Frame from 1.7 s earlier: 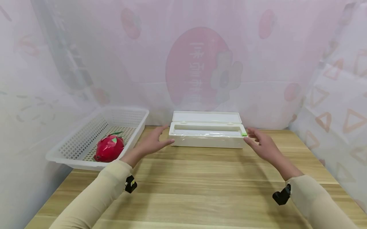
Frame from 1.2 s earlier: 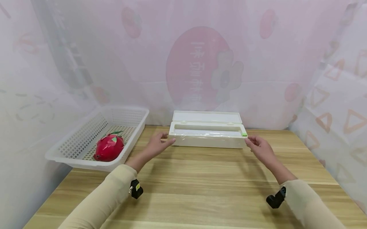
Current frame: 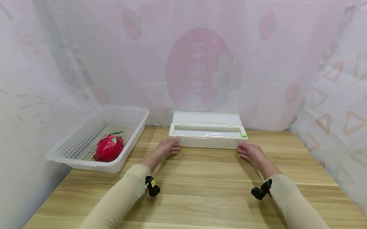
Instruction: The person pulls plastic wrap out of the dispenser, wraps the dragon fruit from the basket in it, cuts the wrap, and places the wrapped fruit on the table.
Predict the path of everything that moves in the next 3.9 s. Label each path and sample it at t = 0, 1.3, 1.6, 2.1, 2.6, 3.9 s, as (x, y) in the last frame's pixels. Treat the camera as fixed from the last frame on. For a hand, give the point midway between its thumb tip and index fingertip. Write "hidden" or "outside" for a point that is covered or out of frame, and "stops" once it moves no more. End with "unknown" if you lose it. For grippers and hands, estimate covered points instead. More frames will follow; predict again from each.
clear plastic wrap sheet: (208, 136) (208, 136) (207, 137) (208, 137) (208, 134) (208, 128)
left hand: (174, 140) (176, 140) (174, 139) (175, 138) (174, 133) (173, 121)
right hand: (234, 143) (229, 141) (231, 141) (232, 139) (233, 136) (236, 126)

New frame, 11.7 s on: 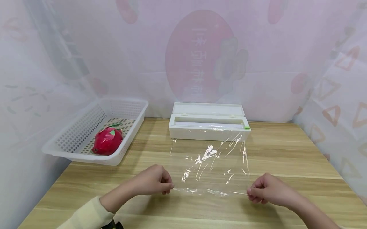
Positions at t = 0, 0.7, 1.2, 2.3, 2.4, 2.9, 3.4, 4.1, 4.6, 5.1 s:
clear plastic wrap sheet: (210, 162) (210, 164) (210, 167) (210, 170) stops
left hand: (166, 188) (162, 194) (163, 199) (165, 199) (166, 196) (171, 189) unknown
right hand: (243, 195) (246, 203) (247, 207) (247, 208) (247, 206) (241, 188) stops

